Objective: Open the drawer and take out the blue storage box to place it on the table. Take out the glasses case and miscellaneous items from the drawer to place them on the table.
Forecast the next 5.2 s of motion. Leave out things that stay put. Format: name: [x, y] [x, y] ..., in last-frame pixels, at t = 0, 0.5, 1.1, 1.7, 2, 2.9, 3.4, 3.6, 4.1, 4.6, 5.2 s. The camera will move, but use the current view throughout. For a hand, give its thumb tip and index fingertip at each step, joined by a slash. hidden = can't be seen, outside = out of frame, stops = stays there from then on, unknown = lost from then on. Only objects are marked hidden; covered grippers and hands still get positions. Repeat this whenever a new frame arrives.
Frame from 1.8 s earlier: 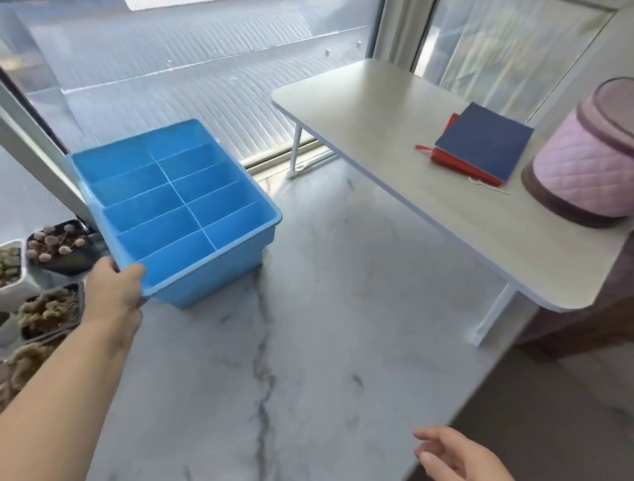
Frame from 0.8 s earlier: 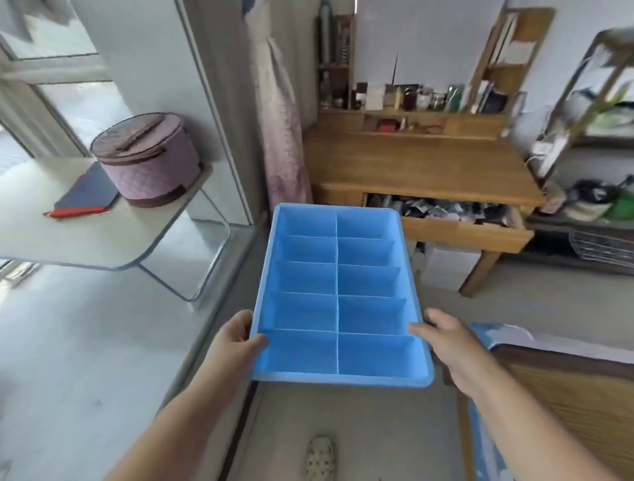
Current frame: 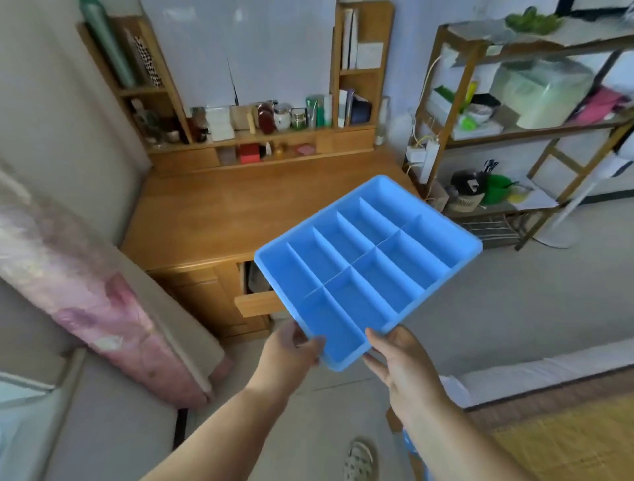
wide wooden drawer: [256, 296] [256, 296] [256, 296] [330, 279] [331, 275] [330, 285] [334, 320] [333, 315] [330, 301] stops
blue divided storage box: [365, 260] [335, 206] [356, 187] stops
left hand: [320, 336]/[319, 333] [278, 240]/[278, 238] [314, 202]/[318, 198] [282, 327]/[285, 308] [281, 293]/[289, 284] [298, 282]/[303, 273] unknown
right hand: [365, 329]/[363, 320] [400, 204]/[399, 204] [403, 191]/[402, 189] [419, 278]/[403, 267] [421, 262]/[407, 261] [404, 259]/[394, 254] [455, 352]/[440, 351] unknown

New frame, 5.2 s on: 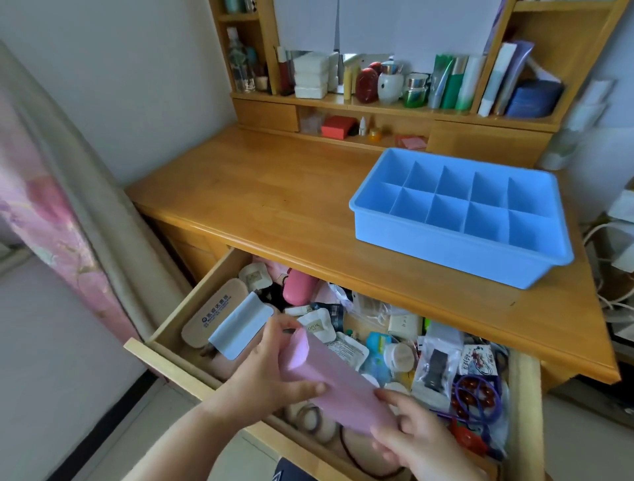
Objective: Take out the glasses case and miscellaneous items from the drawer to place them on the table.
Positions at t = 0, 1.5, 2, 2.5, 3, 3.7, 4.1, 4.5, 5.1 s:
lilac triangular glasses case: [335, 382] [259, 196] stops
patterned open glasses case with cream lining: [218, 312] [322, 311] [372, 308] [323, 267] [296, 208] [288, 199] stops
light blue cleaning cloth: [242, 325] [326, 358] [293, 332] [294, 378] stops
beige-pink glasses case: [230, 363] [230, 363] [230, 363] [230, 363] [230, 363] [250, 308] [192, 199] [228, 193] [218, 204]
left hand: [325, 385]/[308, 326] [295, 344]/[303, 336] [267, 332]/[290, 311] [283, 271]/[295, 265] [267, 215]/[260, 214] [247, 318]/[244, 311] [186, 208]/[182, 207] [217, 203]/[193, 192] [315, 291]/[292, 279]
right hand: [369, 433]/[370, 393] [340, 304]/[336, 298] [397, 285]/[386, 283] [380, 248]/[365, 254] [385, 289]/[374, 271] [382, 293]/[373, 273] [382, 287]/[379, 279] [385, 294]/[379, 278] [352, 443]/[343, 394]

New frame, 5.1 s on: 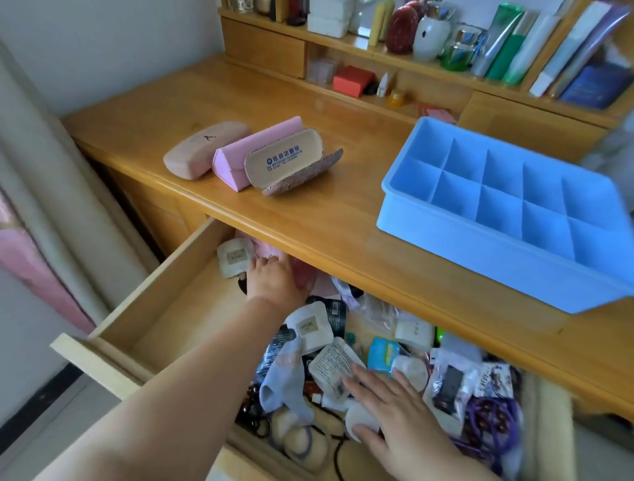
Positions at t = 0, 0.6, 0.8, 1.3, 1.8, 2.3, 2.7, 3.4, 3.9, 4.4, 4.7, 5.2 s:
bright pink glasses case: [301, 274] [219, 235] [203, 135] [228, 129] stops
cream glasses case: hidden hidden hidden hidden hidden hidden hidden [401, 340] [401, 340] [401, 340] [373, 338] [391, 343]
long white plastic packet: hidden hidden hidden hidden hidden hidden hidden [398, 351] [392, 359] [368, 357] [368, 383] [416, 393]
left hand: [312, 279]/[284, 262] [182, 236]/[210, 223] [193, 146]/[185, 123] [208, 149]/[203, 131] [217, 310]/[233, 272] [222, 315]/[232, 283] [258, 325]/[263, 299] unknown
right hand: [353, 474]/[342, 411] [295, 363]/[294, 316] [300, 408]/[292, 371] [314, 394]/[312, 352] [285, 312]/[288, 281] [329, 296]/[351, 264] [352, 349]/[346, 328] unknown

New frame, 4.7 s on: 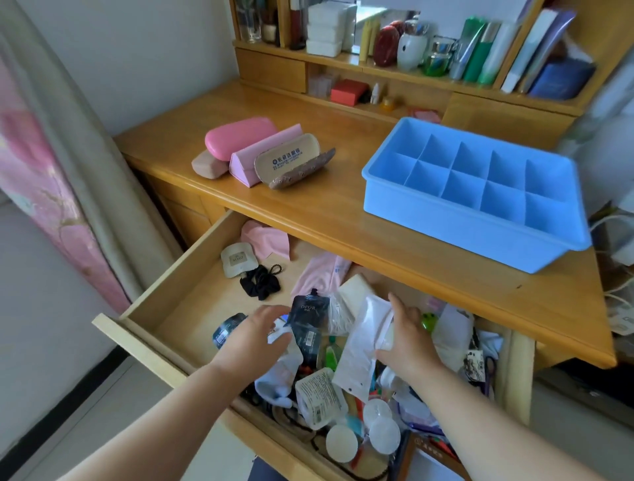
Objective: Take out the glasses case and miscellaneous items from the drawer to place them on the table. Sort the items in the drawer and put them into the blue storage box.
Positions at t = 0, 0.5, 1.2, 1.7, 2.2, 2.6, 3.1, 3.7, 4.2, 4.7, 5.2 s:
cream glasses case: [357, 296] [355, 279] [308, 259] [233, 128] [255, 129] stops
long white plastic packet: [364, 347] [385, 328] [351, 310] [365, 265] [372, 262] [463, 260] [569, 203] [560, 208] [552, 211] stops
small brown box with window lid: [431, 463] [431, 463] [431, 463] [431, 463] [431, 463] [431, 463] [431, 463] [431, 463] [431, 463] [431, 463] [439, 407]
left hand: [288, 330]/[291, 306] [317, 302]/[320, 264] [272, 292]/[262, 269] [214, 137]/[203, 144] [338, 222]/[337, 203] [429, 267]/[456, 245] [444, 269]/[445, 226] [461, 242]/[469, 196] [434, 319]/[446, 306] [419, 477]/[419, 425] [410, 396]/[410, 359]
right hand: [370, 349]/[394, 291] [363, 290]/[367, 264] [345, 296]/[346, 303] [364, 250]/[376, 259] [375, 253]/[378, 261] [491, 241]/[463, 249] [587, 181]/[596, 169] [547, 210]/[535, 215] [504, 298]/[502, 309] outside/[441, 431] [475, 391]/[443, 391]

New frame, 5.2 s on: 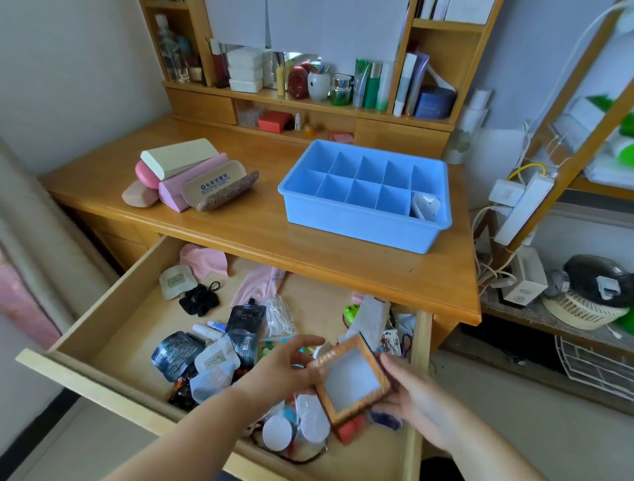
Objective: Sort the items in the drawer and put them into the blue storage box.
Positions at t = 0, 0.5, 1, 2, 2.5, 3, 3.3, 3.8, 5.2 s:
wide wooden drawer: [253, 357] [253, 357] [253, 357] [253, 357] [253, 357] hidden hidden hidden [167, 353]
small brown box with window lid: [349, 379] [336, 354] [333, 347] [242, 196] [273, 186] stops
pink cleaning cloth: [204, 261] [204, 261] [204, 261] [204, 261] [204, 261] [204, 261] [204, 261] [204, 261] [191, 265]
left hand: [325, 373]/[326, 343] [357, 393]/[319, 306] [357, 397]/[320, 299] [237, 230]/[241, 227] [264, 223]/[269, 201] unknown
right hand: [373, 359]/[355, 366] [339, 335]/[303, 351] [335, 341]/[303, 346] [338, 223]/[342, 208] [358, 225]/[359, 208] unknown

